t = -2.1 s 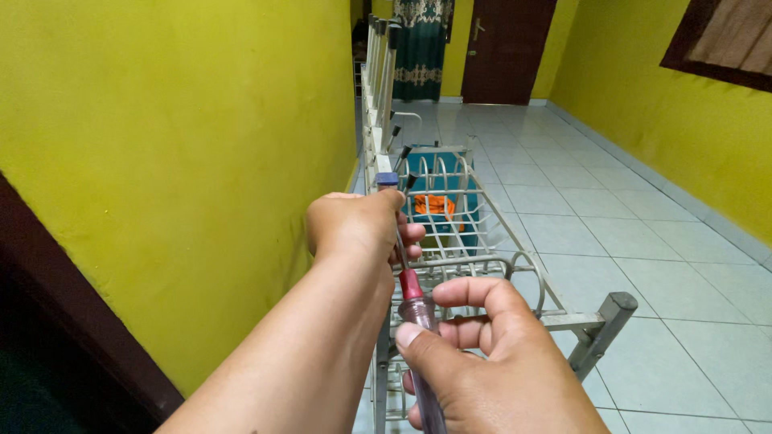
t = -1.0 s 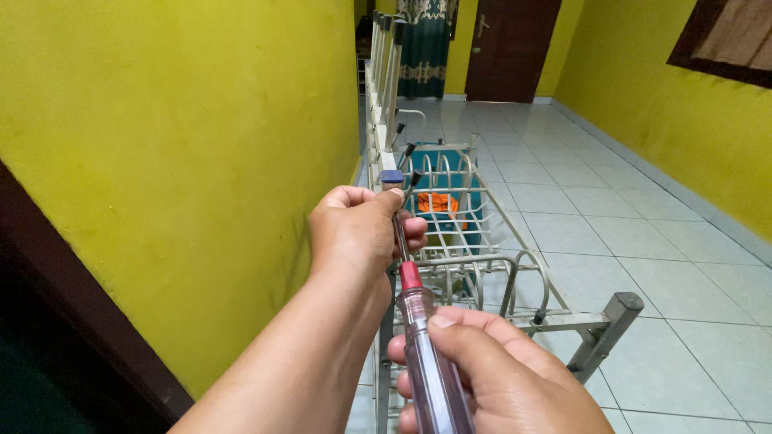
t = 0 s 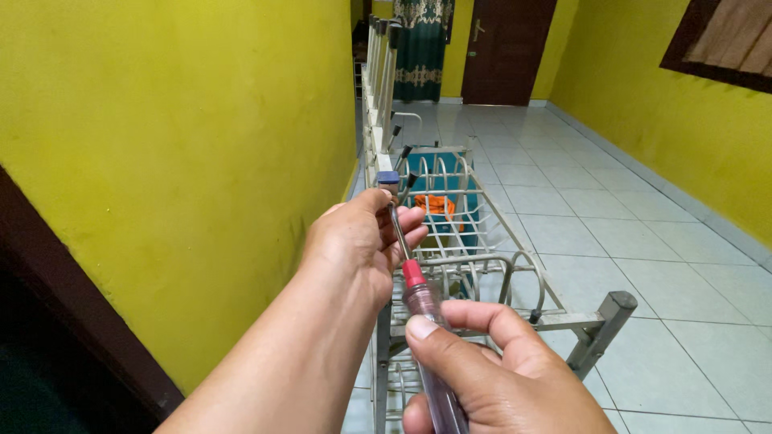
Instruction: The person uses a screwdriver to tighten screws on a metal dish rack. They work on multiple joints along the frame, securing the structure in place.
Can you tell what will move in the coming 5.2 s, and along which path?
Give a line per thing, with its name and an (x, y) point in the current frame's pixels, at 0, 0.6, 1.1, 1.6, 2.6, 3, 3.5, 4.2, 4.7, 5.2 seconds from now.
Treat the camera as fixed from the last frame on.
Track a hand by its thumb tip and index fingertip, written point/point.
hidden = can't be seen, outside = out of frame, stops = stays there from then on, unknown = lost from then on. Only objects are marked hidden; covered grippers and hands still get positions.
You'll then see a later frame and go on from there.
screwdriver with clear handle and red collar: (421, 301) (410, 309) (413, 310) (412, 312) (419, 334) (411, 355) (391, 392) (397, 393) (401, 395) (386, 400)
metal screw: (392, 204) (383, 202) (381, 203) (378, 204) (377, 206) (358, 223) (310, 274) hidden hidden hidden
left hand: (384, 190)/(390, 197) (373, 191)/(379, 198) (370, 194)/(381, 201) (371, 200)/(376, 206) (368, 206)/(383, 206) (357, 220)/(366, 227) (314, 271)/(322, 272) (333, 309)/(341, 306) (356, 306)/(359, 295) (353, 298)/(363, 296)
right hand: (429, 330)/(444, 329) (428, 308)/(424, 330) (434, 311)/(436, 315) (421, 338)/(434, 330) (436, 372)/(444, 345) (440, 387)/(431, 368) (423, 418)/(417, 405) (416, 409)/(410, 407) (413, 408)/(410, 408) (397, 409)/(383, 424)

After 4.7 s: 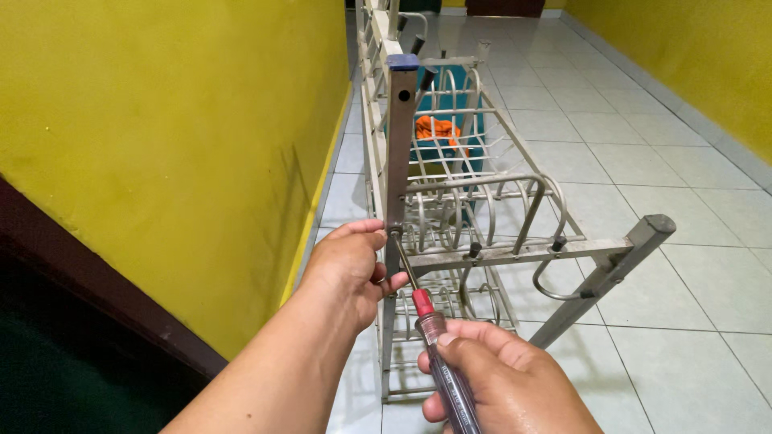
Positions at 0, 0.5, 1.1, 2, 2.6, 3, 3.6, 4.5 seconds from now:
screwdriver with clear handle and red collar: (431, 327) (414, 330) (404, 336) (428, 338) (451, 341) (437, 344) (441, 339) (447, 341)
metal screw: (396, 233) (393, 233) (388, 240) (409, 240) (415, 244) (421, 245) (424, 244) (428, 244)
left hand: (383, 236)/(385, 224) (379, 227)/(389, 226) (375, 234)/(391, 236) (400, 251)/(402, 234) (403, 251)/(408, 238) (410, 249)/(418, 241) (414, 243)/(421, 236) (419, 249)/(420, 239)
right hand: (445, 340)/(439, 339) (426, 340)/(410, 352) (409, 340)/(387, 371) (424, 345)/(415, 380) (448, 379)/(477, 367) (457, 362)/(438, 359) (466, 358)/(448, 338) (433, 366)/(451, 370)

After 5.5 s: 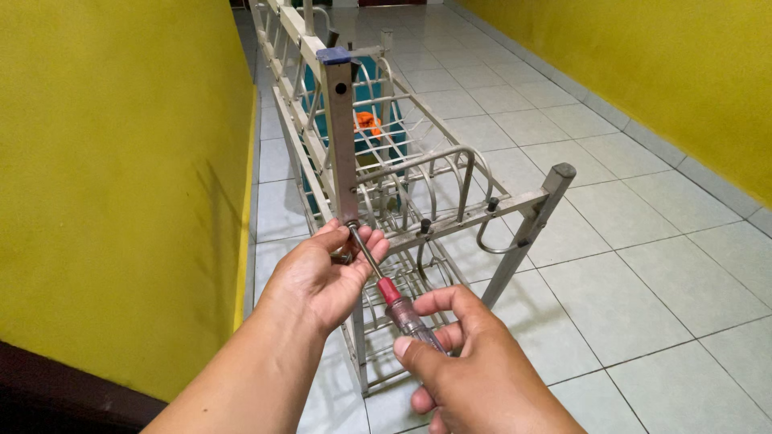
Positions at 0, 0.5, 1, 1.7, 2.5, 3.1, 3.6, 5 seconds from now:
metal screw: (341, 258) (338, 260) (339, 260) (333, 319) (325, 402) stops
right hand: (397, 349)/(419, 321) (402, 344)/(423, 318) (406, 351)/(424, 321) (411, 348)/(426, 324) (420, 355)/(440, 330) (408, 356)/(424, 316) (412, 346)/(426, 328) (414, 327)/(417, 321)

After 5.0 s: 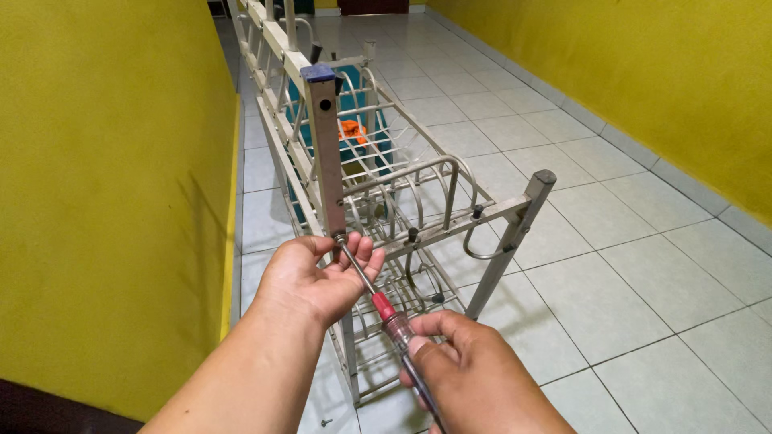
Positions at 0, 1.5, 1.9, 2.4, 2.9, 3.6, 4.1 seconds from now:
left hand: (330, 242)/(343, 243) (335, 242)/(340, 241) (335, 240)/(338, 234) (329, 242)/(331, 230) stops
right hand: (406, 342)/(410, 335) (402, 355)/(422, 342) (397, 352)/(407, 340) (395, 349)/(409, 343) (386, 362)/(410, 344) (401, 352)/(406, 347) (397, 360)/(400, 352)

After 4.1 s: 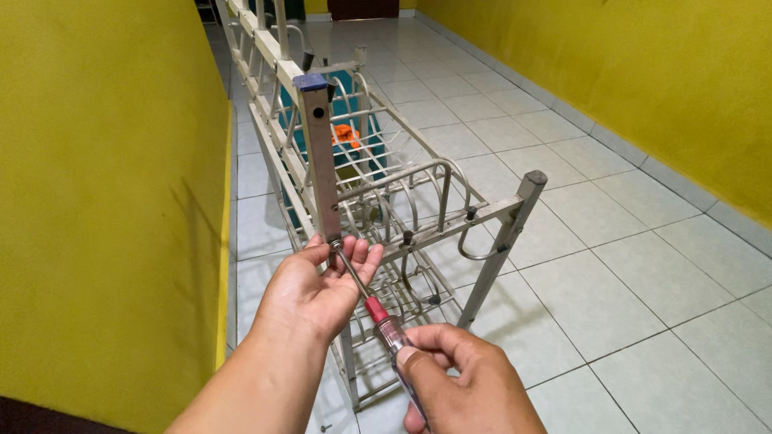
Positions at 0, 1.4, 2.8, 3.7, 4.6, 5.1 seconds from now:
screwdriver with clear handle and red collar: (388, 329) (390, 327) (393, 333) (389, 336) (393, 340) (404, 349)
metal screw: (335, 245) (337, 244) (339, 247) (338, 248) (343, 249) (350, 253)
left hand: (326, 246)/(324, 235) (327, 245)/(324, 237) (327, 245)/(333, 245) (331, 252)/(340, 247) (336, 252)/(340, 248) (342, 256)/(347, 254)
right hand: (403, 357)/(405, 349) (398, 366)/(410, 347) (399, 362)/(411, 336) (401, 349)/(400, 353) (400, 385)/(417, 365) (414, 372)/(431, 363)

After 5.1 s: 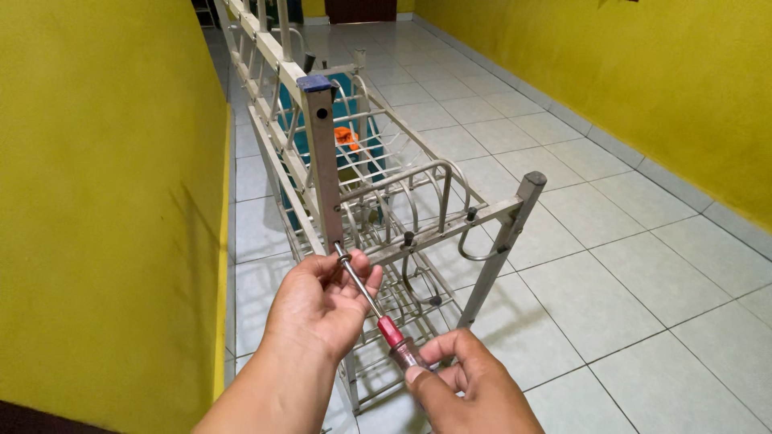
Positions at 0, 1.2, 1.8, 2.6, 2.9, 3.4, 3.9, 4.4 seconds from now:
screwdriver with clear handle and red collar: (399, 348) (449, 288) (487, 205) (426, 123) (406, 105) (379, 45) (355, 4) outside
metal screw: (341, 254) (382, 164) (408, 125) hidden hidden hidden hidden hidden
left hand: (333, 258)/(338, 256) (375, 148)/(383, 152) (397, 105)/(405, 106) (354, 68)/(358, 60) (342, 52)/(346, 50) (317, 15)/(323, 13) outside outside
right hand: (409, 371)/(427, 361) (451, 314)/(462, 302) (506, 225)/(496, 217) (442, 124)/(431, 130) (424, 106)/(414, 113) (395, 43)/(388, 53) (367, 3)/(365, 14) outside

